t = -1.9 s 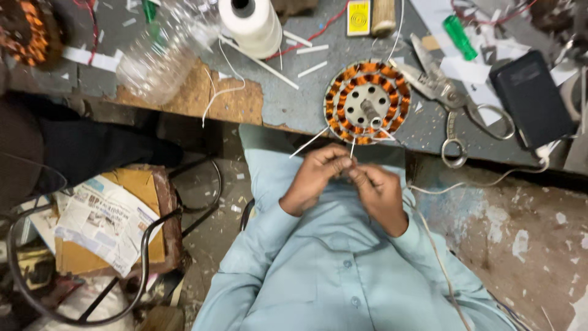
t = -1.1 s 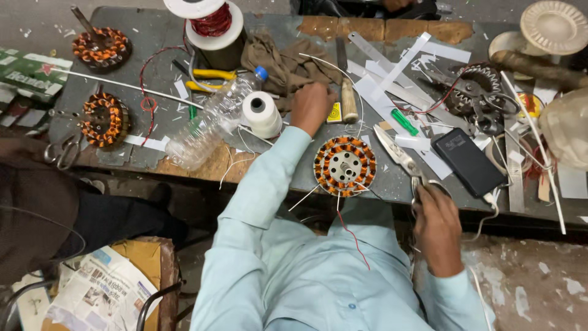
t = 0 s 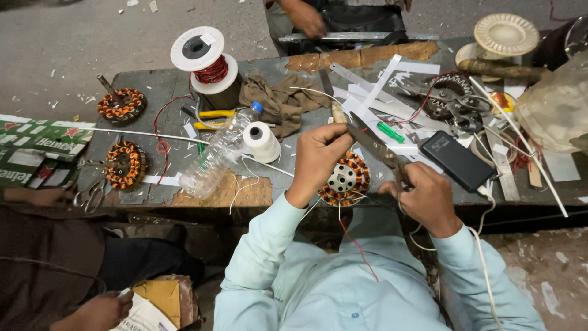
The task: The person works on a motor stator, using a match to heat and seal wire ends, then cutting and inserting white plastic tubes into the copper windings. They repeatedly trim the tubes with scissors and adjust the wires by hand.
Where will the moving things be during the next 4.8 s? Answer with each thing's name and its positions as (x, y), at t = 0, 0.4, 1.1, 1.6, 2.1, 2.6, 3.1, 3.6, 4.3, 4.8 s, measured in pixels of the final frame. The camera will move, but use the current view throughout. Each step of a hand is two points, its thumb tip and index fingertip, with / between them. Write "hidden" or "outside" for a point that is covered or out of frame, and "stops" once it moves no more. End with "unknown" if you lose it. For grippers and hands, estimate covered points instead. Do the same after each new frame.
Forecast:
large metal scissors: (390, 160) (413, 146) (376, 174) stops
left hand: (349, 137)/(354, 129) (337, 148)/(341, 142) (354, 256)/(351, 248) (330, 214)/(333, 200) (325, 222)/(326, 217) (325, 219)/(325, 217) (329, 221)/(330, 216) (330, 221)/(330, 215) (325, 222)/(327, 219) (325, 223)/(326, 218)
right hand: (380, 187)/(404, 181) (395, 181)/(412, 181) (368, 249)/(365, 226) (353, 220)/(352, 212) (335, 215)/(334, 209) (336, 217)/(333, 212) (337, 219)/(333, 216) (338, 220)/(334, 216) (336, 223)/(333, 220) (335, 224)/(332, 220)

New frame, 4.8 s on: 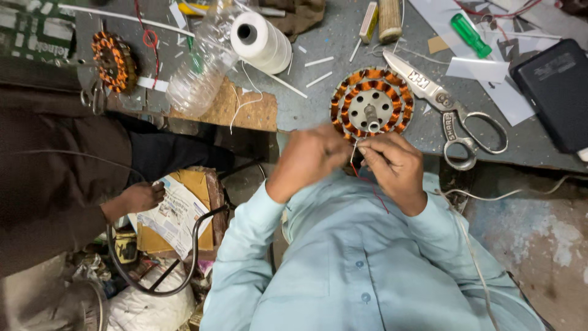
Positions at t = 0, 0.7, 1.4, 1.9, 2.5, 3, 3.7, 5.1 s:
large metal scissors: (444, 99) (444, 99) (444, 99) (444, 99) (444, 99) (453, 122) (375, 191) (451, 85)
left hand: (348, 149)/(351, 142) (348, 153)/(351, 147) (345, 143)/(345, 136) (346, 149)/(347, 143) (337, 145)/(335, 130) (341, 150)/(341, 142) (342, 148)/(339, 140) (360, 149)/(355, 145)
right hand: (365, 146)/(362, 140) (365, 145)/(363, 139) (363, 148)/(359, 143) (362, 149)/(360, 143) (363, 149)/(360, 140) (458, 162)/(467, 144) (388, 234)/(389, 226) (364, 157)/(368, 149)

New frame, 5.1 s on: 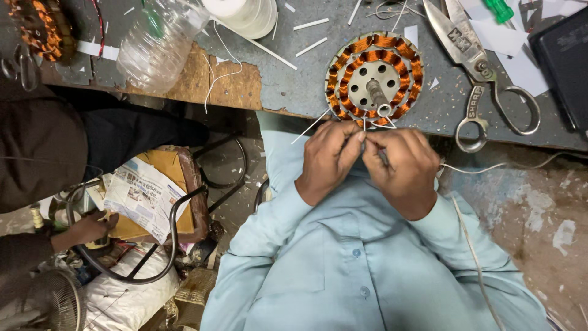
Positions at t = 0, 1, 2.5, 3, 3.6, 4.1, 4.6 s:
short white plastic tube: (311, 47) (305, 44) (329, 129) (406, 165) (407, 136) (408, 140) (404, 138)
left hand: (362, 136)/(356, 130) (301, 55)/(296, 45) (336, 135)/(335, 126) (370, 237)/(385, 239) (383, 136)/(400, 126) (377, 141)/(396, 124) (373, 142)/(387, 124)
right hand: (367, 144)/(372, 136) (395, 147)/(400, 137) (369, 159)/(372, 157) (402, 175)/(395, 166) (410, 149)/(415, 132) (408, 145)/(410, 135) (411, 148)/(413, 138)

